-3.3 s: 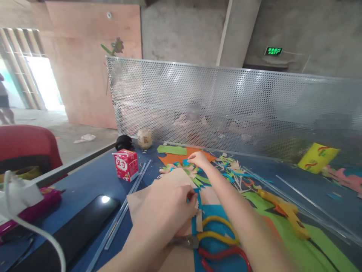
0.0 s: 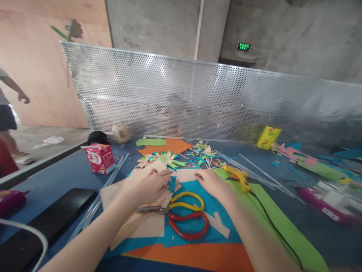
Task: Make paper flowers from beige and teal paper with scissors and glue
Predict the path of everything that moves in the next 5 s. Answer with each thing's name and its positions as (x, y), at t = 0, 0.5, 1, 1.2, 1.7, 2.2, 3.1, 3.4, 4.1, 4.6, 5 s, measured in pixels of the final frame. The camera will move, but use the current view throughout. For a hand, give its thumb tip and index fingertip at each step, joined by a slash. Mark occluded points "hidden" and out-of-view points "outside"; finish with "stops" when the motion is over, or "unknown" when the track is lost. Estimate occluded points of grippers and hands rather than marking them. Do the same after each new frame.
scissors with red and yellow handles: (178, 214) (178, 214) (178, 214) (178, 214) (178, 214) (184, 217) (183, 212) (188, 213) (179, 193) (182, 204) (181, 207)
notched teal paper sheet: (203, 213) (203, 213) (203, 213) (203, 213) (203, 213) (207, 202) (206, 213) stops
forked beige paper scrap: (218, 224) (218, 224) (218, 224) (218, 224) (218, 224) (218, 224) (218, 224) (218, 224) (218, 224) (218, 224) (212, 203)
left hand: (167, 183)/(168, 185) (172, 189)/(172, 191) (179, 208)/(181, 210) (179, 207)/(182, 209) (180, 207)/(181, 209) (180, 211)/(187, 209) (184, 189)/(180, 183) (192, 254)/(202, 204) (181, 206)/(188, 184) (182, 223)/(191, 197) (182, 230)/(192, 201)
right hand: (198, 177)/(193, 175) (194, 171)/(195, 166) (201, 174)/(200, 172) (203, 172)/(197, 166) (205, 175)/(200, 173) (212, 186)/(212, 181) (190, 180)/(189, 183) (212, 161)/(210, 154) (196, 205)/(190, 180) (200, 204)/(198, 195) (196, 192)/(191, 179)

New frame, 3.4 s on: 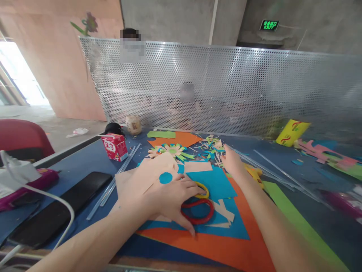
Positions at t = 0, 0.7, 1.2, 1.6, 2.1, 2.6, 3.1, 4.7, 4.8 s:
scissors with red and yellow handles: (193, 202) (185, 183) (188, 194) (187, 197) (190, 204) (190, 204) (188, 198) (171, 202) (171, 202)
notched teal paper sheet: (214, 189) (214, 189) (214, 189) (214, 189) (214, 189) (214, 189) (210, 197) (226, 156) (215, 153)
forked beige paper scrap: (223, 212) (223, 212) (223, 212) (218, 196) (199, 173) (189, 167) hidden hidden hidden
left hand: (195, 241)/(208, 196) (187, 196)/(194, 176) (187, 212)/(197, 188) (187, 217)/(198, 192) (187, 231)/(202, 204) (188, 230)/(202, 204) (183, 224)/(201, 194) (195, 189)/(193, 170) (195, 189)/(193, 165)
right hand: (221, 154)/(220, 147) (202, 197)/(197, 172) (206, 196)/(205, 187) (203, 184)/(198, 171) (199, 162)/(205, 154) (199, 170)/(192, 166) (202, 184)/(203, 163) (234, 143)/(236, 124) unknown

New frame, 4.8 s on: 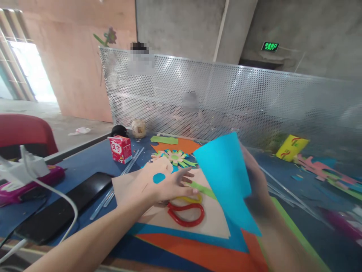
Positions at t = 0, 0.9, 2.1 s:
scissors with red and yellow handles: (179, 206) (179, 206) (163, 207)
notched teal paper sheet: (220, 162) (154, 134) (136, 123)
left hand: (199, 196)/(197, 172) (150, 140)/(150, 145) (145, 138)/(147, 136)

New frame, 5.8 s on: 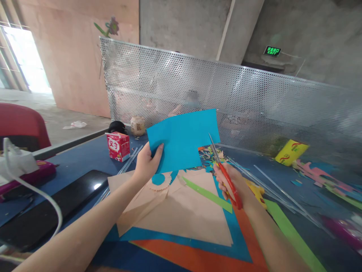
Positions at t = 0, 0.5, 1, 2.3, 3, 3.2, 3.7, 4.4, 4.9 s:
scissors with red and yellow handles: (223, 172) (224, 173) (224, 171) (224, 169) (227, 168) (227, 168) (228, 167) (216, 172) (198, 192)
notched teal paper sheet: (183, 140) (184, 140) (185, 142) (189, 150) (192, 155) (193, 156) (192, 157) (187, 161) (180, 175)
left hand: (162, 145)/(163, 143) (163, 146)/(164, 143) (164, 146)/(166, 142) (168, 149)/(170, 145) (171, 153)/(173, 150) (172, 154)/(174, 151) (170, 154)/(172, 151) (160, 144)/(155, 131) (179, 160)/(180, 145)

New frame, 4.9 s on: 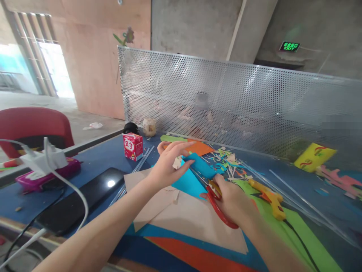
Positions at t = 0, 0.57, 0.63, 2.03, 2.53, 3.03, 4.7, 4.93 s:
scissors with red and yellow handles: (210, 193) (223, 178) (224, 177) (241, 175) (228, 180) (232, 177) (223, 184) (218, 188)
notched teal paper sheet: (192, 175) (187, 177) (187, 177) (212, 198) (208, 202) (199, 215) stops
teal paper strip: (207, 169) (188, 140) (189, 141) (180, 136) (177, 161) (197, 170) (183, 146) (181, 144)
left hand: (192, 161)/(194, 146) (179, 144)/(174, 146) (180, 146)/(176, 147) (177, 146)/(172, 147) (179, 158)/(179, 160) (183, 169)/(183, 171) (187, 151)/(184, 156) (185, 150)/(181, 155)
right hand: (204, 192)/(210, 186) (213, 179)/(223, 181) (213, 178)/(221, 179) (230, 174)/(233, 173) (218, 185)/(225, 179) (220, 184)/(224, 176) (210, 184)/(217, 184) (206, 189)/(215, 190)

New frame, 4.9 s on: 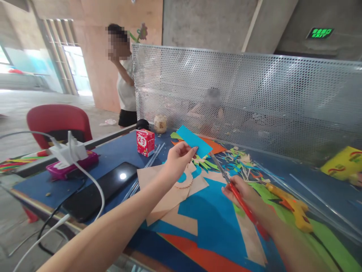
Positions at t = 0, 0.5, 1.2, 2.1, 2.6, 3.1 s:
teal paper strip: (195, 141) (200, 146) stops
left hand: (198, 147)/(194, 153) (204, 153)/(197, 159) stops

